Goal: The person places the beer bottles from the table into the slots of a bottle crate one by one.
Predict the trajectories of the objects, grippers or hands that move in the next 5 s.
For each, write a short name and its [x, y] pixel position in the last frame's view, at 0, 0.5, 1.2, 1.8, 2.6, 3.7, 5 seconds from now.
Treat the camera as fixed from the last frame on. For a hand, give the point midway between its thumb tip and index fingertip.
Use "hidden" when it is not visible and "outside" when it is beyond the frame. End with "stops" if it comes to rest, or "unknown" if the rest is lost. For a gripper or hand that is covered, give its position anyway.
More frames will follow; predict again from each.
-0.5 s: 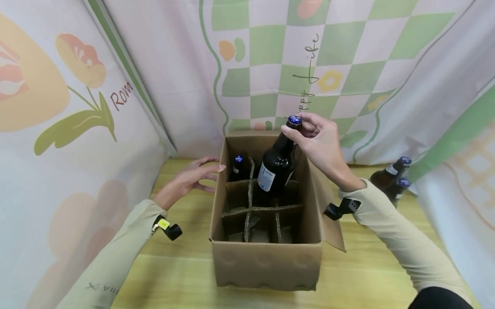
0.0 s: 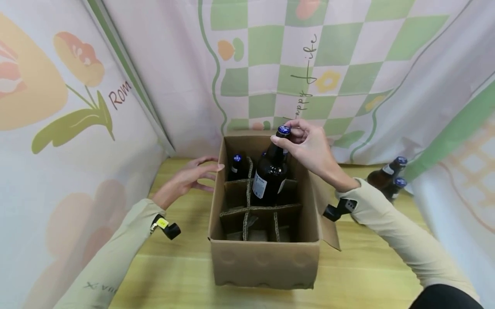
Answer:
brown beer bottle with blue cap: [270, 172] [264, 177] [262, 186] [261, 197] stops
right hand: [285, 135] [271, 143] [270, 166] [273, 187] [272, 190] [313, 149] [365, 154]

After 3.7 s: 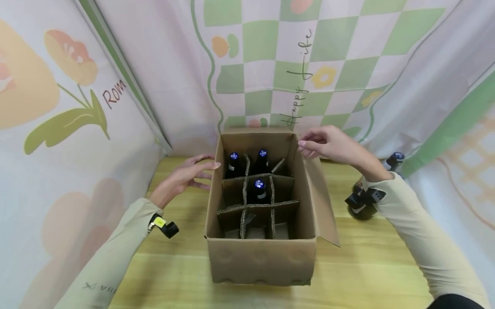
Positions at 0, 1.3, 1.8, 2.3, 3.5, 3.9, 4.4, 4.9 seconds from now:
brown beer bottle with blue cap: [366, 206] [366, 206] hidden hidden [343, 175] stops
right hand: [310, 146] [362, 150] unknown

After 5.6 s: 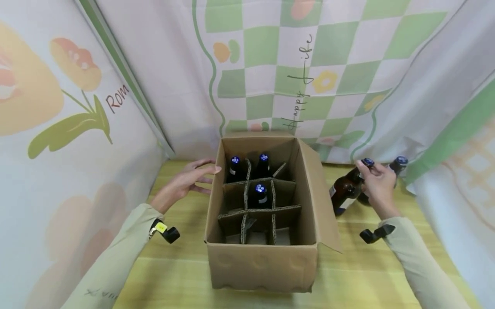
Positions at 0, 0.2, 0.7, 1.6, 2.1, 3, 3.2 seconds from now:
brown beer bottle with blue cap: [346, 190] [346, 189] [349, 189] [356, 184] [356, 164] [339, 151] [328, 154]
right hand: [370, 164] [370, 162] [372, 156] [377, 149] [383, 132] [360, 110] [355, 108]

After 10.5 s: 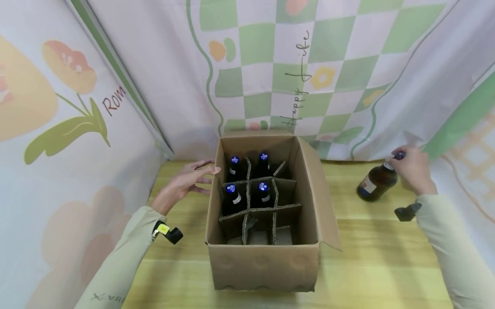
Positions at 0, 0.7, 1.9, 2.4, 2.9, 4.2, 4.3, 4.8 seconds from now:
brown beer bottle with blue cap: [378, 180] [378, 176] [368, 176] [363, 177] [357, 178] [355, 181] [355, 180] [354, 170]
right hand: [402, 156] [398, 150] [390, 152] [384, 155] [381, 154] [390, 150] [389, 148] [386, 137]

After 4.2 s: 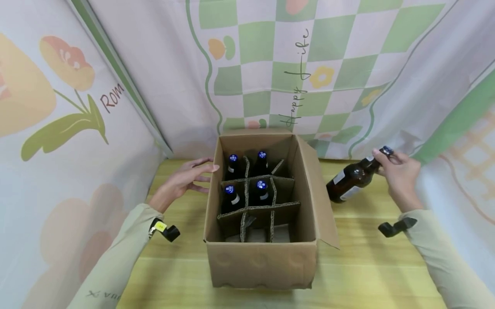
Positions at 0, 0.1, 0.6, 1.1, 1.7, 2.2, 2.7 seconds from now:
brown beer bottle with blue cap: [353, 179] [353, 178] [353, 168] [356, 156] [358, 146] [346, 141] [327, 147]
right hand: [387, 149] [387, 147] [384, 136] [383, 122] [400, 104] [383, 98] [367, 100]

